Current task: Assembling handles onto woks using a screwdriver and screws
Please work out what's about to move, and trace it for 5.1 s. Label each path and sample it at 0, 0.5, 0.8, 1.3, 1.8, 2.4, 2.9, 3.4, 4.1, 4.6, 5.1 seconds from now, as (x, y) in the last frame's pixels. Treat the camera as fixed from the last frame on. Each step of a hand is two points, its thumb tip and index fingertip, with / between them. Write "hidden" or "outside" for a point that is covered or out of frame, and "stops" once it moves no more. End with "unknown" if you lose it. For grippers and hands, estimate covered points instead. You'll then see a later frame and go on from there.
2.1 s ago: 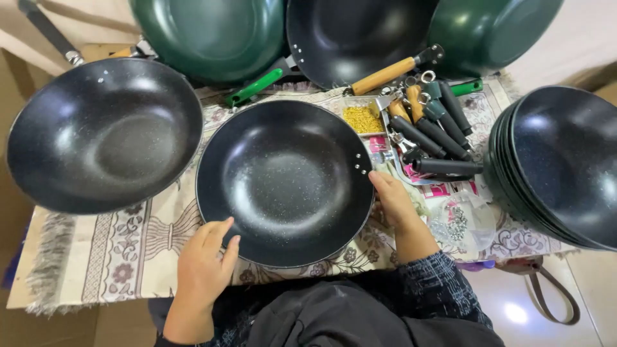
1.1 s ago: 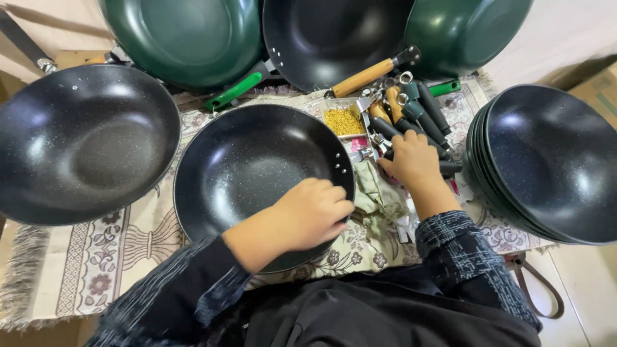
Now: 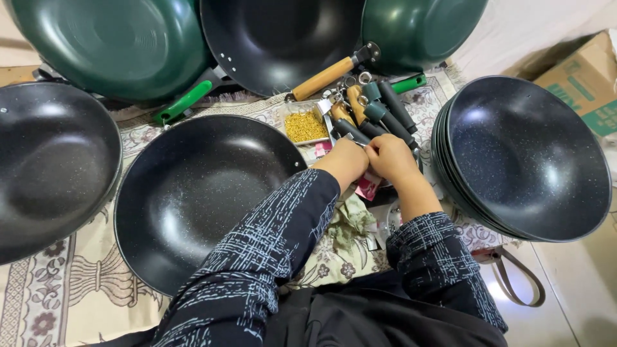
black speckled wok: (210, 204) (210, 204) (210, 204) (210, 204) (210, 204) (210, 204) (210, 204) (210, 204) (247, 212) (257, 227) (269, 222)
flag-patterned screwdriver: hidden hidden hidden hidden hidden hidden hidden (320, 196) (326, 192) (282, 184) (241, 182)
left hand: (358, 157)/(360, 155) (366, 182)/(359, 169) (360, 169)/(358, 167) (363, 165)/(359, 167) (359, 161)/(359, 165) (345, 158)/(347, 165) (303, 168)/(311, 157) (316, 206)/(327, 182) (175, 156)/(177, 161) (211, 162)/(214, 141) (211, 159)/(221, 141)
right hand: (369, 150)/(371, 153) (370, 149)/(370, 152) (370, 149)/(371, 151) (369, 150)/(369, 151) (371, 149)/(371, 150) (374, 161)/(375, 162) (367, 200)/(372, 181) (320, 198)/(322, 162) (333, 206)/(355, 190) (285, 197)/(296, 177) (250, 194)/(247, 178)

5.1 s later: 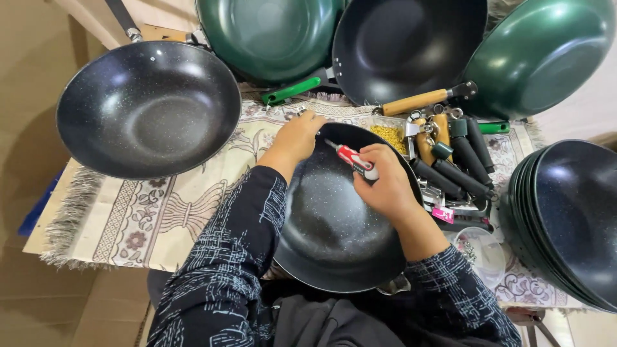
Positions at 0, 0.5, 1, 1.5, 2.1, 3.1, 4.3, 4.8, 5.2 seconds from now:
flag-patterned screwdriver: (352, 158) (349, 157) (347, 157) (343, 157) (342, 157) (346, 157) (335, 164) (338, 156) (338, 157)
left hand: (311, 134)/(324, 122) (315, 133)/(326, 121) (316, 132)/(326, 120) (315, 131)/(326, 119) (315, 129)/(326, 119) (303, 139)/(319, 123) (310, 132)/(311, 139) (308, 133)/(309, 139) (294, 142)/(309, 140)
right hand: (354, 172)/(360, 156) (356, 171)/(359, 160) (354, 172)/(357, 161) (347, 173)/(353, 157) (346, 175)/(357, 159) (358, 176)/(360, 163) (338, 180)/(351, 166) (351, 176)/(346, 164) (346, 173)/(353, 155)

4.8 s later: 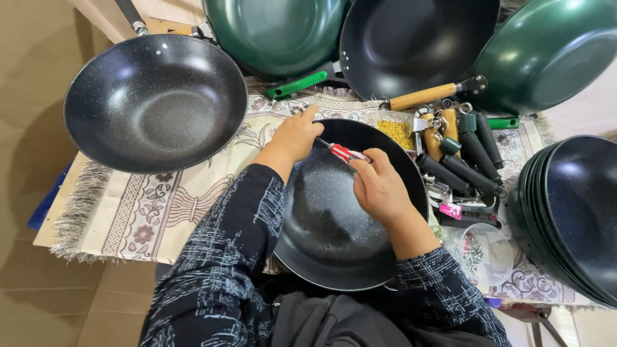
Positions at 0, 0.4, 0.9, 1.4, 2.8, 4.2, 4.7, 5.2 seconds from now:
left hand: (313, 130)/(314, 136) (299, 139)/(314, 137) stops
right hand: (356, 174)/(352, 161) (351, 170)/(358, 152) (354, 172)/(363, 156) (349, 169)/(358, 157) (338, 181)/(344, 169) (340, 175)/(351, 162) (338, 181)/(340, 170) (345, 174)/(349, 161)

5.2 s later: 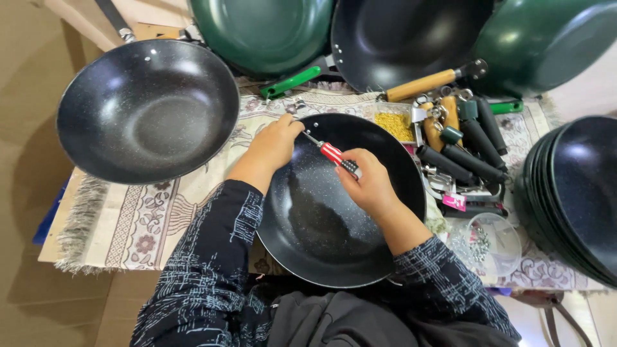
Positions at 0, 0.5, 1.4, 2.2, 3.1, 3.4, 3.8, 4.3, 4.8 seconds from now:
black speckled wok: (339, 200) (339, 199) (338, 199) (339, 199) (322, 198) (314, 186) (310, 182) stops
flag-patterned screwdriver: (333, 154) (477, 157) (481, 150) (503, 154) stops
black wok handle: (444, 164) (444, 164) (444, 164) (444, 164) (444, 164) (444, 164) (444, 164) (444, 164) (427, 154)
left hand: (290, 133)/(300, 130) (320, 164)/(330, 149) (340, 257)/(353, 236) (289, 235)/(289, 215) (266, 235)/(267, 210) (276, 253)/(274, 235) (270, 264)/(264, 248) (263, 259)/(254, 245) (251, 247)/(246, 229)
right hand: (338, 170)/(341, 156) (458, 168)/(469, 158) (470, 173)/(476, 160) (411, 187)/(412, 177) (409, 246)/(395, 227) (360, 262)/(354, 251) (343, 261)/(338, 250) (394, 209)/(396, 196) (421, 161)/(430, 141)

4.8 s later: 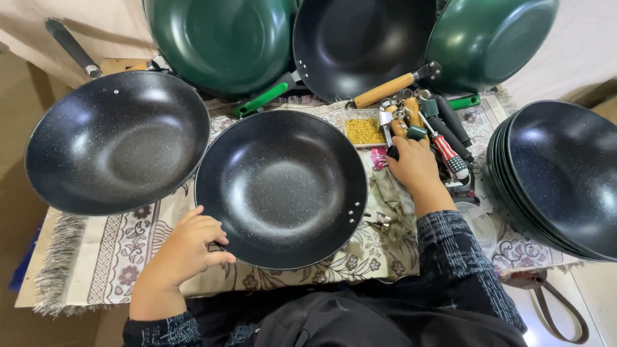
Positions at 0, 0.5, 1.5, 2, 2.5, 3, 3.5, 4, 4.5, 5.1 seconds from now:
black wok handle: (395, 152) (430, 145) (380, 238) (395, 250) (441, 249) (414, 249) (408, 246) stops
left hand: (232, 264)/(225, 247) (240, 253)/(240, 226) (371, 257)/(368, 232) (397, 267)/(393, 237) (380, 248)/(386, 222) (366, 238)/(377, 213) stops
right hand: (391, 160)/(397, 141) (422, 155)/(431, 135) (408, 241)/(405, 224) (403, 265)/(405, 238) (442, 271)/(454, 247) (421, 270)/(431, 249) (416, 266)/(423, 245) stops

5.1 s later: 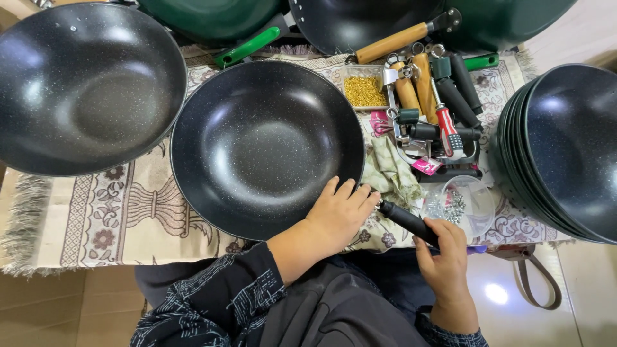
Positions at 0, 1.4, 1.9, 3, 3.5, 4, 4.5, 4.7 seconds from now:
black wok handle: (409, 223) (404, 223) (402, 218) (403, 219) (411, 217) (417, 209) stops
left hand: (361, 216)/(376, 190) (360, 214)/(372, 189) (360, 212)/(371, 187) (368, 205)/(378, 187) (403, 211)/(415, 201) (403, 201)/(417, 192) (401, 243)/(422, 232) (391, 257)/(404, 250)
right hand: (416, 240)/(427, 219) (412, 242)/(421, 220) (408, 238)/(416, 215) (406, 236)/(428, 224) (405, 228)/(420, 219) (416, 225)/(431, 211) (446, 225)/(452, 222) (454, 221)/(458, 221)

